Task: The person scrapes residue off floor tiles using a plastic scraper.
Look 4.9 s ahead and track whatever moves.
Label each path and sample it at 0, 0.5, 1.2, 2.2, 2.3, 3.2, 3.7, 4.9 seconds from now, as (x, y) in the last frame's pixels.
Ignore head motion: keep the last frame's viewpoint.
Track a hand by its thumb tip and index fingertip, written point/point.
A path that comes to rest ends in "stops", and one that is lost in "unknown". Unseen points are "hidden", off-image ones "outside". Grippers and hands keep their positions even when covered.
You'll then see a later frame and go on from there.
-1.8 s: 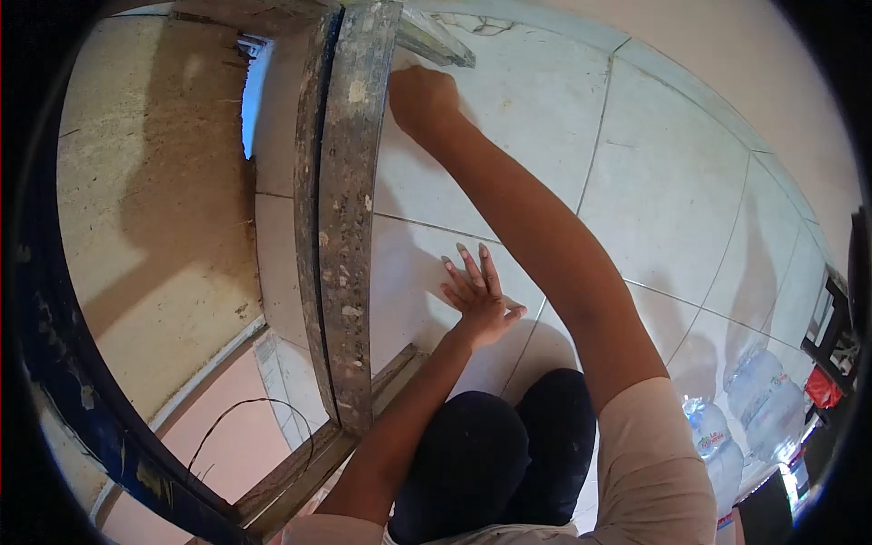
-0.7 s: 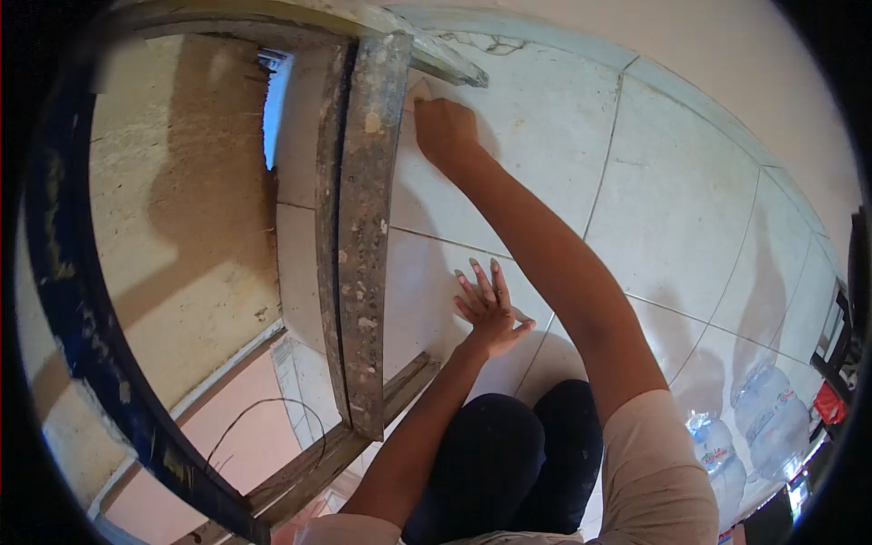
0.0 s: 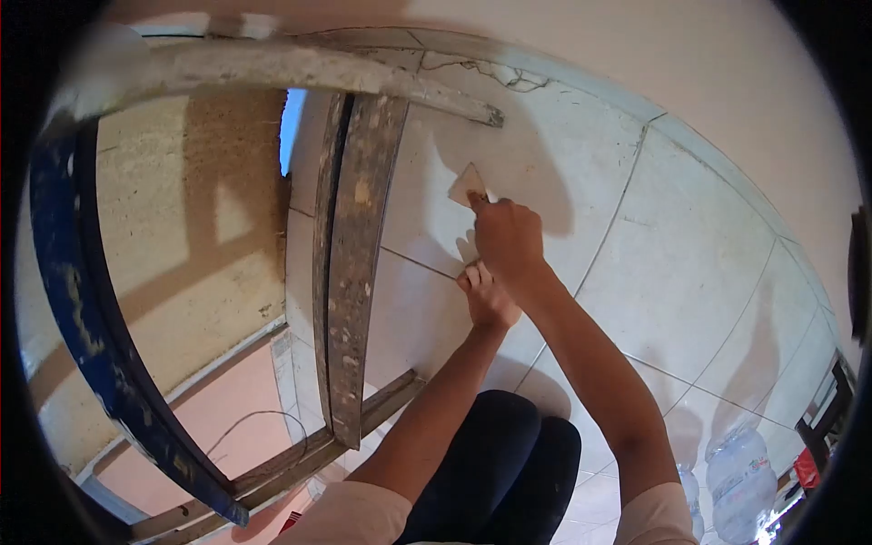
beige plastic scraper: (470, 188) (424, 132) hidden hidden hidden hidden (469, 195) (418, 73)
left hand: (518, 282)/(500, 259) (514, 288)/(500, 271) (521, 295)/(503, 271) (523, 289)/(506, 271) (520, 289)/(507, 273) (522, 290)/(502, 269) (523, 280)/(504, 259) (515, 276)/(510, 275)
right hand: (489, 224)/(481, 196) (434, 166)/(432, 171) (433, 175)/(426, 173) (430, 149)/(430, 146) (428, 146)/(428, 139) (424, 159)/(420, 142) (485, 235)/(485, 195) (385, 101)/(423, 76)

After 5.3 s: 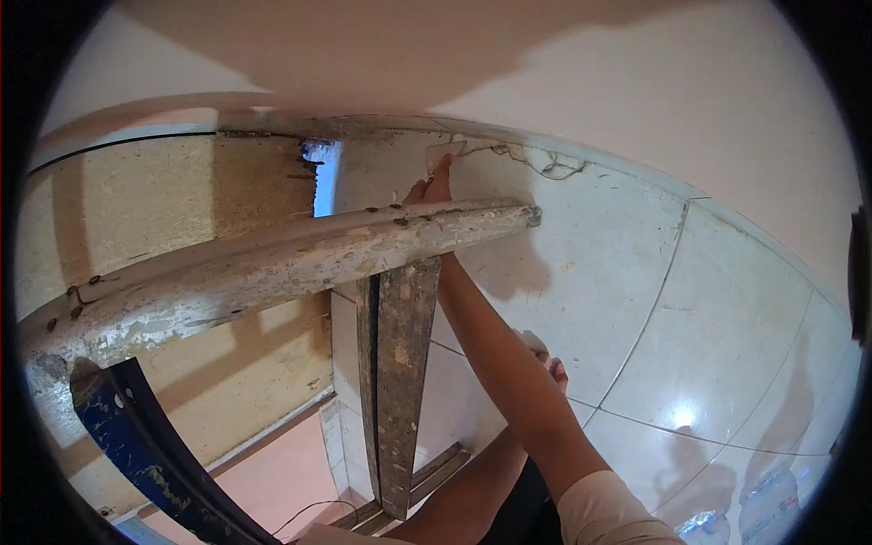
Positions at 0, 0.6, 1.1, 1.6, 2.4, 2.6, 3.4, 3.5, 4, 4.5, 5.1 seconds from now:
beige plastic scraper: (443, 159) (439, 163) (442, 156) (439, 154) (578, 319) (660, 353) (672, 266) (668, 284) (669, 246) (667, 217) (663, 246)
right hand: (439, 163)/(428, 181) (439, 164)/(422, 174) (445, 157)/(429, 194) (422, 167)/(426, 161) (581, 370)/(591, 327) (653, 390)/(664, 357) (675, 296)/(675, 273) (670, 312)/(670, 291) (671, 282)/(667, 271) (671, 254)/(667, 240) (667, 272)/(665, 264)

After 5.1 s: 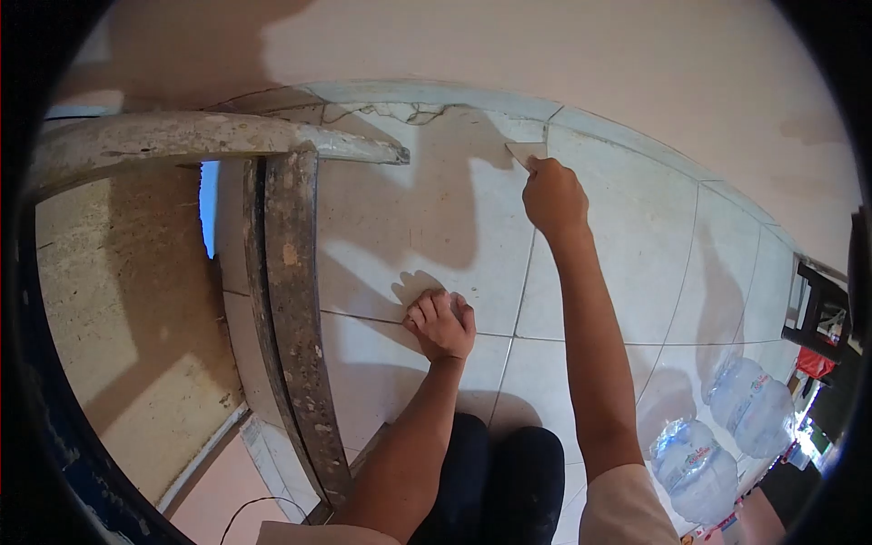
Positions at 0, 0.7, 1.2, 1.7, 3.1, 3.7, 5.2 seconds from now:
beige plastic scraper: (529, 155) (517, 145) (516, 144) (516, 135) (567, 185) (687, 362) (737, 281)
left hand: (459, 306)/(445, 298) (460, 306)/(445, 298) (460, 306)/(446, 299) (461, 304)/(444, 297) (457, 304)/(447, 301) (676, 289)/(677, 280) (669, 284)/(669, 274)
right hand: (538, 175)/(535, 172) (523, 167)/(520, 143) (515, 157)/(517, 142) (512, 154)/(515, 138) (571, 221)/(567, 193) (677, 378)/(689, 362) (739, 292)/(732, 290)

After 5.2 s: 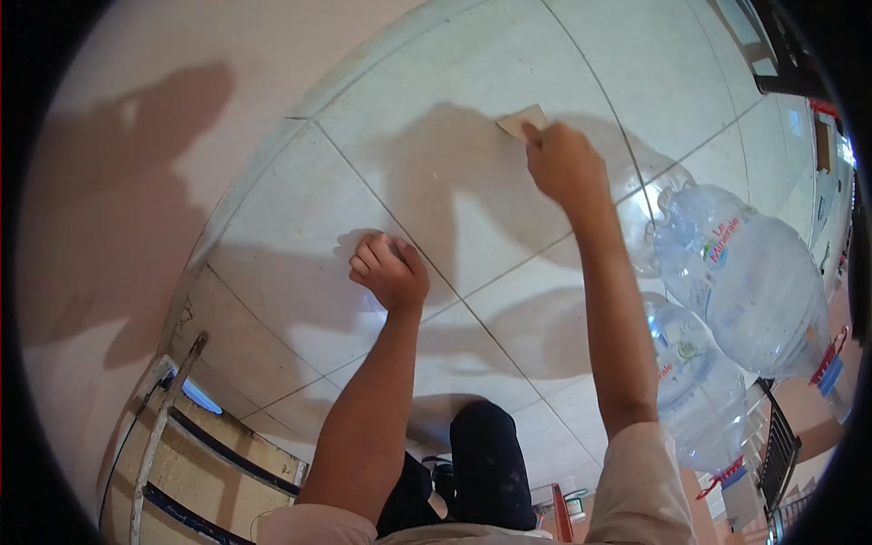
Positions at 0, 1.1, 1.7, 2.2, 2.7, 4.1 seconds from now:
beige plastic scraper: (525, 125) (588, 160) (561, 106) (549, 76) (551, 141) (495, 282)
right hand: (539, 143)/(534, 141) (596, 177)/(592, 162) (571, 124)/(569, 117) (557, 86)/(551, 78) (554, 157)/(551, 140) (500, 302)/(494, 273)

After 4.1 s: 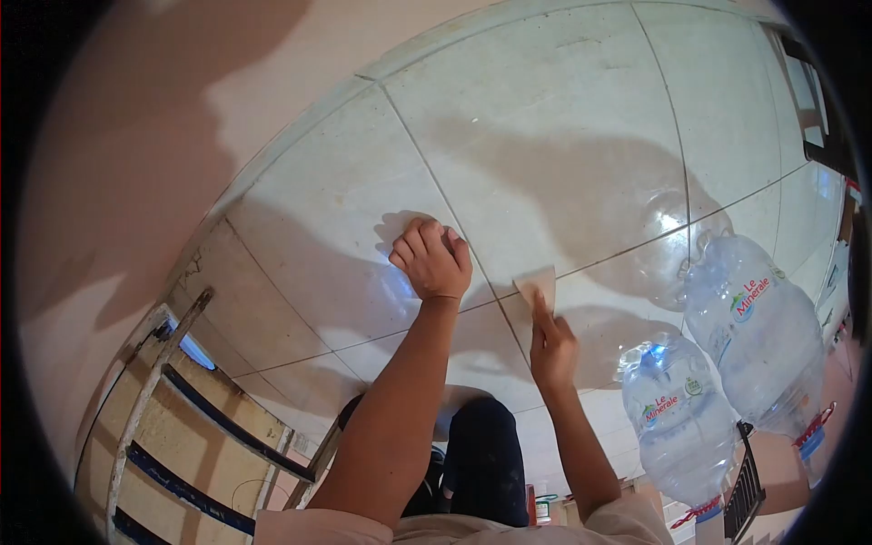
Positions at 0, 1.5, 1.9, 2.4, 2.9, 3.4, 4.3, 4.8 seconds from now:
beige plastic scraper: (537, 290) (422, 182) (473, 297) (449, 281) (470, 306) (405, 225) (642, 329) (654, 323)
left hand: (451, 235)/(439, 228) (406, 272)/(393, 265) stops
right hand: (538, 311)/(539, 281) (433, 199)/(436, 183) (479, 319)/(474, 295) (453, 301)/(450, 276) (470, 317)/(465, 290) (418, 264)/(421, 226) (633, 341)/(636, 334) (640, 340)/(633, 343)

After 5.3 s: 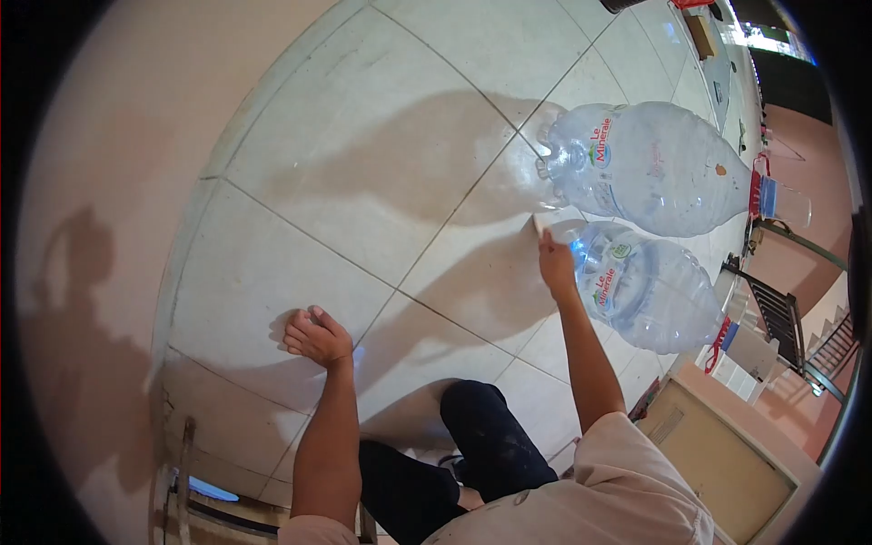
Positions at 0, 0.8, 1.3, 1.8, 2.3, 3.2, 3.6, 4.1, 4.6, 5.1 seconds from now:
beige plastic scraper: (541, 226) (510, 182) (505, 180) (490, 178) (520, 179) (508, 180) (507, 182) (506, 181) (509, 183) (512, 179)
large clear water jug with blue cap and red handle: (653, 169) (653, 169) (653, 169) (647, 157) (650, 169) outside (479, 13) (473, 6) stops
clear plastic cup: (788, 204) (788, 204) (788, 204) (740, 126) (548, 26) (548, 26) (548, 26) (548, 26) (597, 113) hidden
left hand: (317, 309)/(305, 313) (316, 311)/(305, 315) (626, 166)/(618, 121) (748, 230)/(761, 176) (743, 232)/(766, 188) unknown
right hand: (540, 236)/(537, 247) (492, 217)/(503, 185) (488, 217)/(503, 189) (477, 212)/(478, 199) (500, 214)/(518, 182) (487, 218)/(507, 185) (484, 218)/(503, 184) (484, 219)/(502, 185) (482, 219)/(498, 189) (487, 216)/(506, 181)

